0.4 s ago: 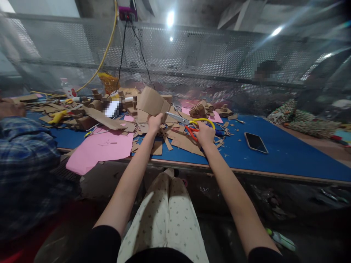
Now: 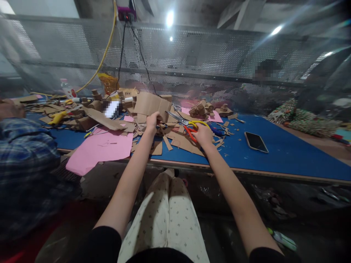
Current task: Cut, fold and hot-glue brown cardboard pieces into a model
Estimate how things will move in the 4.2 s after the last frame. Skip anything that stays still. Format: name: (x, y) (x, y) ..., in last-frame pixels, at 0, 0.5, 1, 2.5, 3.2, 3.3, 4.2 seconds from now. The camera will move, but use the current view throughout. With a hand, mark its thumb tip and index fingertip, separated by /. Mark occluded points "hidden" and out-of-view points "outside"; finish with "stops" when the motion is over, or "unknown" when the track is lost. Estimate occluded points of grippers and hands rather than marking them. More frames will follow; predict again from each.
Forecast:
red and yellow scissors: (186, 123) (185, 123) (187, 124) (186, 123) (186, 122) (183, 123) (195, 123)
creased brown cardboard sheet: (153, 105) (154, 106) (152, 104) (156, 104) (156, 105) (154, 115) (147, 106)
left hand: (160, 115)/(160, 117) (160, 114)/(157, 116) (161, 114)/(160, 114) (171, 114)/(171, 116) (165, 112)/(166, 115) (162, 114)/(163, 115) (153, 113)/(153, 111)

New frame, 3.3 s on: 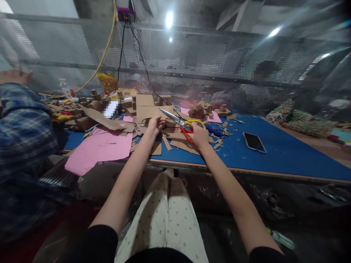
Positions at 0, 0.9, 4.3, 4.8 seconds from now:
red and yellow scissors: (183, 123) (195, 123) (245, 133) (239, 133)
creased brown cardboard sheet: (154, 115) (147, 106) (158, 109) (174, 142)
bunch of flat cardboard offcuts: (184, 143) (184, 143) (270, 140) (264, 139)
left hand: (161, 114)/(163, 116) (153, 113)/(152, 111) (159, 114)/(158, 111) (165, 141)/(173, 134)
right hand: (184, 130)/(190, 127) (193, 128)/(199, 125) (242, 134)/(251, 135) (241, 130)/(245, 130)

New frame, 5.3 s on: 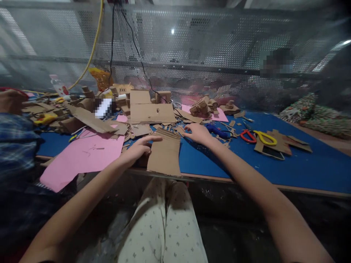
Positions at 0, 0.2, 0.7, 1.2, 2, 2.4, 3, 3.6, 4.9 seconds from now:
creased brown cardboard sheet: (165, 153) (165, 148) (163, 114) (177, 132) (176, 132) (176, 131) (178, 132) (179, 131) (181, 130)
small cardboard strip: (181, 131) (180, 131) (186, 122) (183, 125) (176, 137) (179, 135) (180, 135) (181, 138) (181, 140)
left hand: (148, 151)/(158, 138) (152, 145)/(160, 136) (156, 123)/(154, 110) (174, 136)/(171, 124) (165, 140)/(173, 139) (175, 139)/(175, 141) (176, 136)/(173, 138) (178, 138)/(177, 135) (174, 137)/(178, 130)
right hand: (183, 133)/(185, 132) (182, 135)/(183, 137) (190, 125)/(188, 125) (187, 128)/(188, 126) (181, 142)/(186, 141) (183, 141)/(190, 141) (183, 137)/(189, 142) (186, 143)/(190, 146) (186, 144)/(191, 146)

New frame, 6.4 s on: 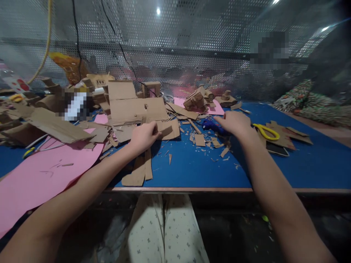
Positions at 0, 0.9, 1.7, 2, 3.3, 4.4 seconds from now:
creased brown cardboard sheet: (165, 129) (156, 125) (155, 125) (155, 125) (151, 124) (151, 124)
blue hot glue gun: (214, 126) (211, 124) (216, 103) (214, 102) (189, 118) (190, 117)
left hand: (160, 132)/(155, 132) (157, 134)/(157, 135) (157, 134)/(158, 132) (159, 135)/(159, 131) (170, 128)/(169, 129) (173, 132)/(173, 132)
right hand: (214, 117)/(223, 119) (213, 129)/(216, 126) (221, 109)/(216, 112) (210, 110)/(212, 114) (190, 127)/(195, 120) (190, 126)/(195, 121)

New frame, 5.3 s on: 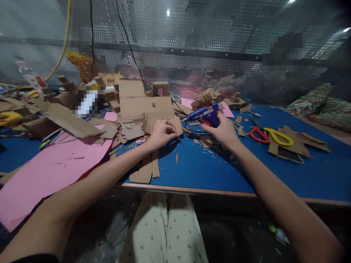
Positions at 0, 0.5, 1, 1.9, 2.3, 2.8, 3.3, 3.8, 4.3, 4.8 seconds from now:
blue hot glue gun: (205, 114) (214, 110) (206, 116) (197, 122) (196, 122) (195, 122) (197, 122) (196, 121) stops
left hand: (180, 135)/(178, 136) (177, 137)/(174, 137) (170, 134)/(167, 129) (170, 137)/(176, 131) (171, 136)/(176, 131) (169, 137)/(177, 131) stops
right hand: (201, 124)/(206, 118) (209, 120)/(215, 112) (205, 127)/(208, 118) (200, 131)/(201, 124) (201, 131)/(201, 125) (200, 131)/(201, 126) (199, 131)/(202, 118) (201, 130)/(201, 126) stops

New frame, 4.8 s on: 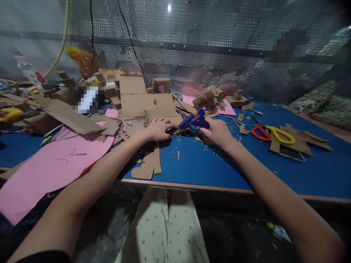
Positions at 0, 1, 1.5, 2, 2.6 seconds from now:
blue hot glue gun: (195, 120) (195, 121) (199, 119) (202, 118) (210, 114)
right hand: (201, 128)/(201, 123) (201, 128)/(201, 123) (204, 128)/(204, 121) (207, 127)/(207, 119) (211, 123)/(215, 118)

